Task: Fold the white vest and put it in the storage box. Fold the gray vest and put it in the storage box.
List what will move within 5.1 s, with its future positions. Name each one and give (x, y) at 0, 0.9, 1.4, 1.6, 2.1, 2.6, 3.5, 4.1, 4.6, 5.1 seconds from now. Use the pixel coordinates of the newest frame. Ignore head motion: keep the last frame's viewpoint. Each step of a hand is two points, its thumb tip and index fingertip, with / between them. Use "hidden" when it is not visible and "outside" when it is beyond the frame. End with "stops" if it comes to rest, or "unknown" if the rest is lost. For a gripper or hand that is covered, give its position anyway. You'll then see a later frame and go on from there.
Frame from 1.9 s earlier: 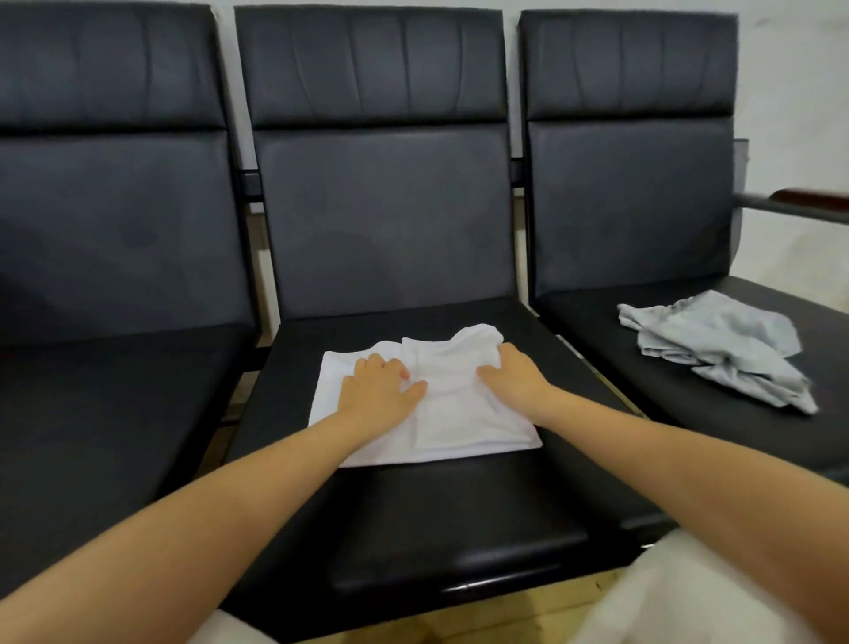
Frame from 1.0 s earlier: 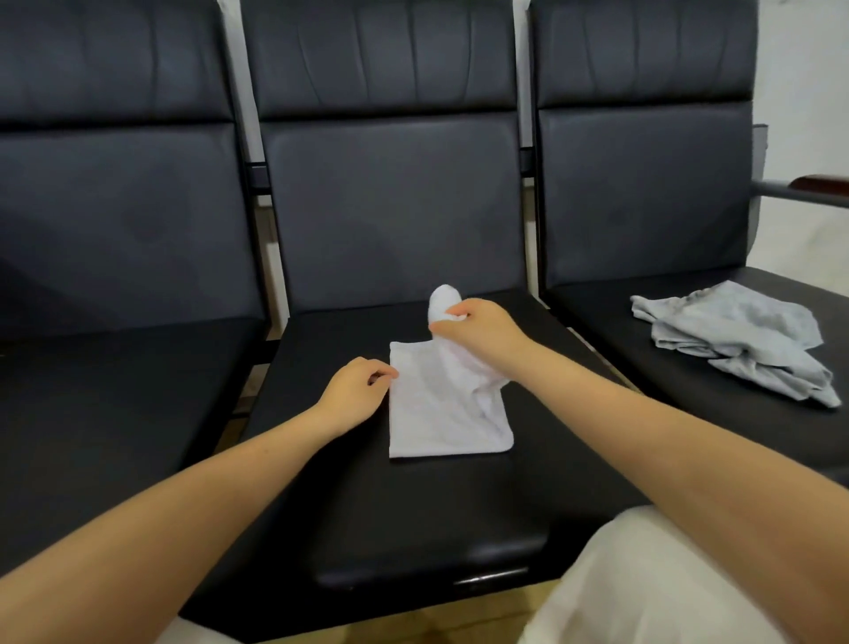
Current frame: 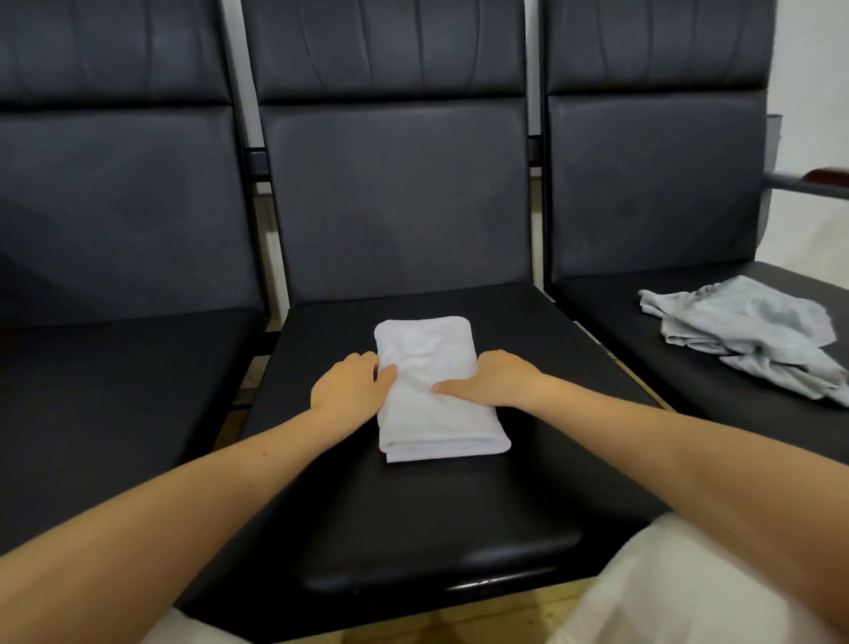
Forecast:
white vest: (432, 389) (406, 334) (372, 282) (346, 287) (275, 349) outside hidden hidden hidden hidden
gray vest: (749, 329) (749, 329) (749, 329) (749, 329) (749, 329) (749, 329) (749, 329) (749, 329) (749, 329) (769, 310)
left hand: (390, 359)/(374, 380) (365, 273)/(390, 283) (335, 243)/(361, 245) (283, 239)/(304, 237) (178, 319)/(216, 340) outside unknown
right hand: (432, 383)/(465, 379) (420, 299)/(419, 306) (410, 301)/(400, 316) (404, 300)/(402, 294) (346, 325)/(348, 333) outside outside (26, 416)/outside (732, 311)/(722, 331) (715, 320)/(736, 329)

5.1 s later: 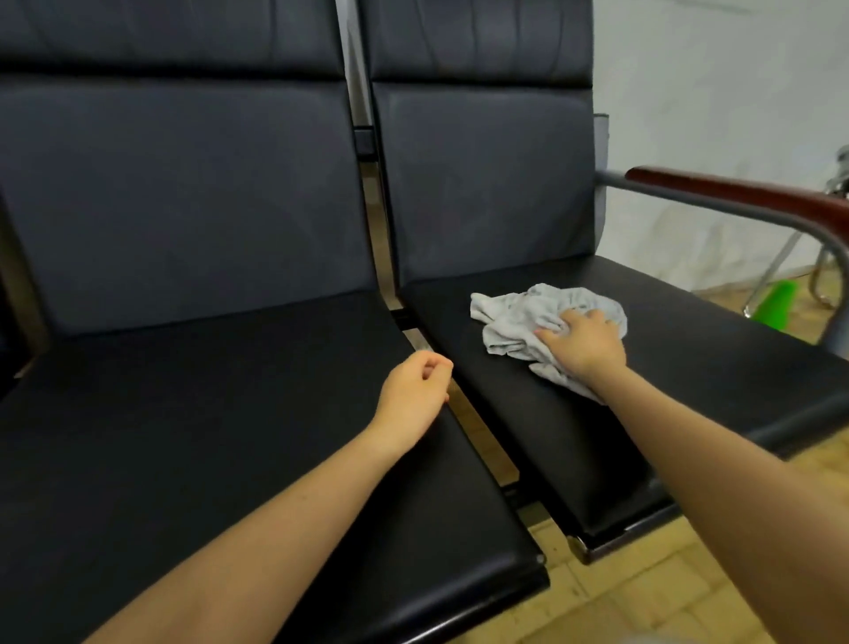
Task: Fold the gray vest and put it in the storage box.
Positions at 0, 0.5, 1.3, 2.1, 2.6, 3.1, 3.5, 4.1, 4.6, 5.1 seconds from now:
gray vest: (547, 328) (243, 312) outside (81, 465) (55, 495) (120, 468) (80, 483) (138, 546) (121, 558) (103, 519)
left hand: (444, 360)/(456, 367) (279, 245)/(310, 241) outside/(41, 362) outside/(8, 347) (134, 488)/(141, 455) outside/(0, 424) outside (86, 439)/(50, 465) (95, 469)/(37, 494) outside
right hand: (536, 325)/(561, 331) (388, 256)/(368, 275) (117, 475)/(146, 416) (325, 308)/(331, 320) (222, 458)/(247, 452) (367, 331)/(368, 358) (253, 377)/(262, 362) (174, 391)/(202, 387) (195, 408)/(199, 415) (202, 344)/(204, 353)

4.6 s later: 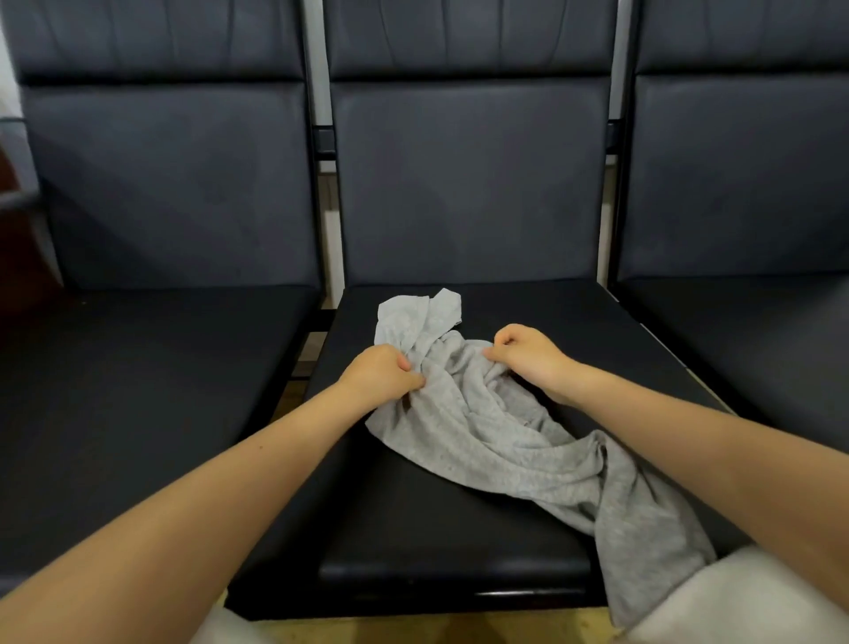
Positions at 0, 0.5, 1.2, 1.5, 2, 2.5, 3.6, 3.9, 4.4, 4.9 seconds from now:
gray vest: (517, 438) (496, 408) (508, 419) (496, 426) (505, 419) (506, 424) (501, 177) hidden (489, 185) (477, 375)
left hand: (419, 380)/(401, 387) (331, 308)/(345, 301) (423, 324)/(412, 336) (393, 328)/(410, 338) (410, 303)/(403, 341) (416, 372)/(392, 386) outside unknown
right hand: (486, 351)/(491, 357) (508, 301)/(502, 308) (520, 311)/(548, 345) (493, 333)/(507, 340) (543, 293)/(532, 312) (546, 308)/(545, 311) outside unknown

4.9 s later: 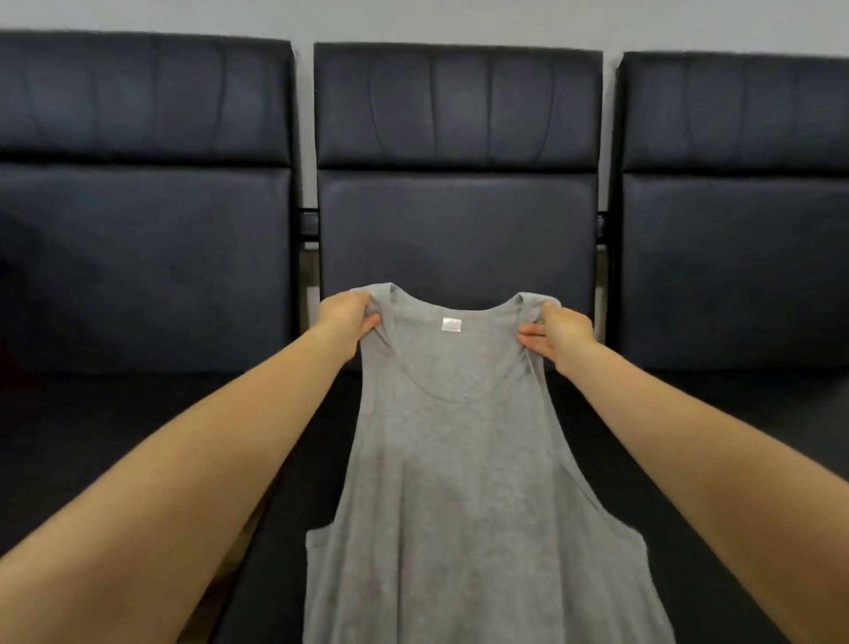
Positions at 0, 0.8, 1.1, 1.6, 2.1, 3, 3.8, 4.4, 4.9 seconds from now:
gray vest: (467, 498) (479, 612) (480, 636) (509, 590) (505, 598) (447, 616) (466, 610) (475, 602) (477, 577)
left hand: (372, 303)/(367, 296) (365, 450)/(334, 429) (362, 544)/(319, 567) (259, 446)/(264, 469) (360, 522)/(296, 472) outside (344, 468)/(322, 470) (302, 454)/(294, 461) (368, 411)/(366, 400)
right hand: (544, 309)/(536, 316) (590, 439)/(587, 442) (609, 581)/(670, 596) (704, 461)/(712, 498) (602, 500)/(622, 505) (628, 543)/(628, 512) (614, 464)/(631, 497) (647, 415)/(650, 425) (572, 397)/(568, 407)

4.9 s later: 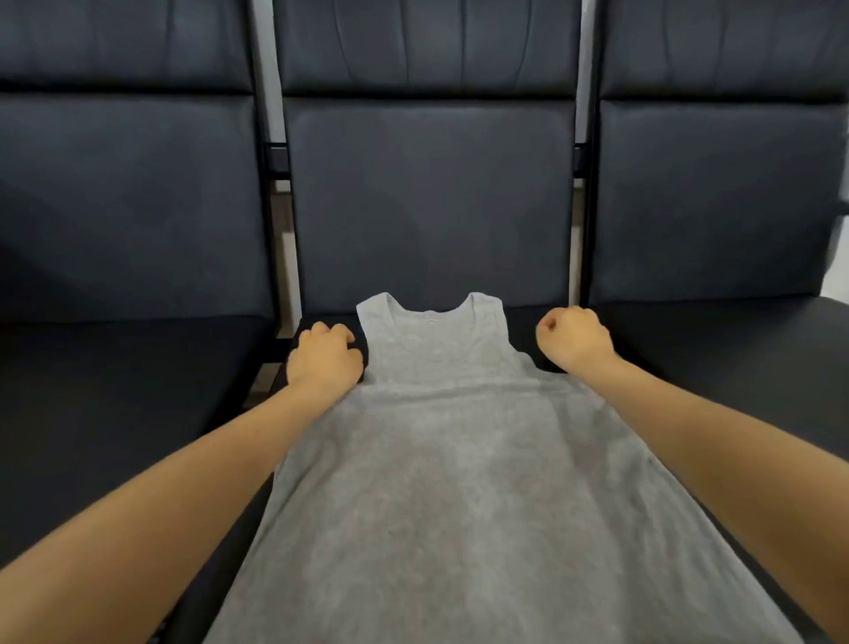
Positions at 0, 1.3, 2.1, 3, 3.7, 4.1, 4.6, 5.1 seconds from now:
gray vest: (458, 491) (472, 544) (446, 480) (474, 541) (450, 505) (448, 478) (467, 445) (461, 443)
left hand: (349, 346)/(347, 337) (380, 439)/(359, 469) (371, 325)/(356, 327) (528, 635)/(494, 588) (479, 605)/(447, 567) (425, 493)/(436, 511) (362, 448)/(353, 457) (307, 410)/(326, 415)
right hand: (546, 324)/(543, 335) (536, 433)/(562, 461) (499, 332)/(509, 333) (548, 631)/(549, 594) (488, 599)/(498, 551) (541, 504)/(540, 516) (642, 439)/(625, 443) (642, 417)/(636, 441)

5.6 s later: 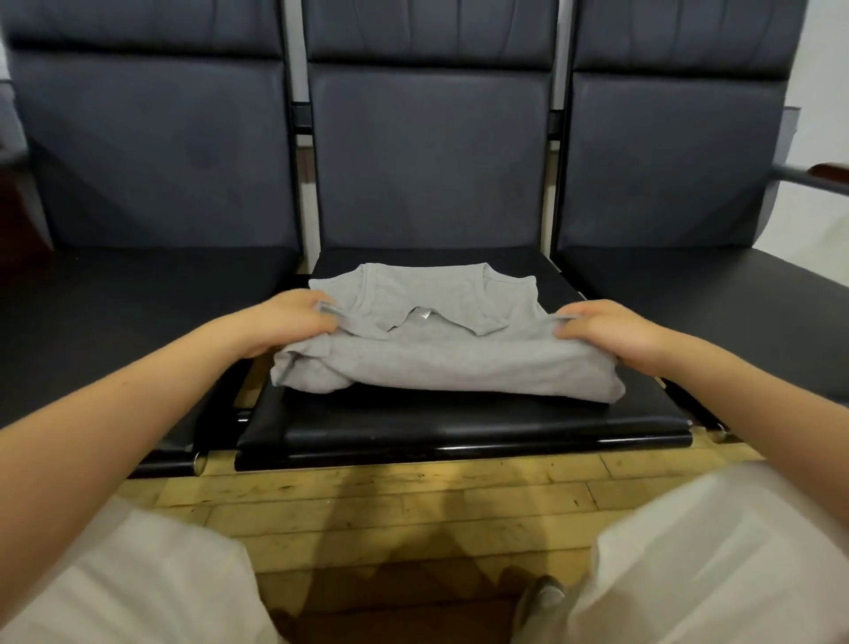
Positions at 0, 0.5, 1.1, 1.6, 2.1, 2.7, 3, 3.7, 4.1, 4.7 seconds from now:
gray vest: (440, 343) (438, 311) (436, 323) (427, 311) (447, 315) (440, 319) (409, 321) (419, 321) (456, 317) (420, 324)
left hand: (341, 331)/(336, 335) (315, 258)/(308, 273) (323, 249)/(308, 246) (318, 311)/(310, 329) (316, 320)/(313, 316) (392, 313)/(393, 299) (371, 309)/(376, 305) (380, 314)/(378, 304) (383, 313)/(379, 301) (377, 294)/(369, 326)
right hand: (549, 335)/(545, 344) (556, 257)/(560, 259) (527, 272)/(550, 261) (524, 312)/(539, 319) (575, 317)/(584, 325) (514, 255)/(510, 262) (425, 272)/(423, 277) (458, 302)/(463, 300) (501, 270)/(500, 273) (458, 293)/(459, 304)

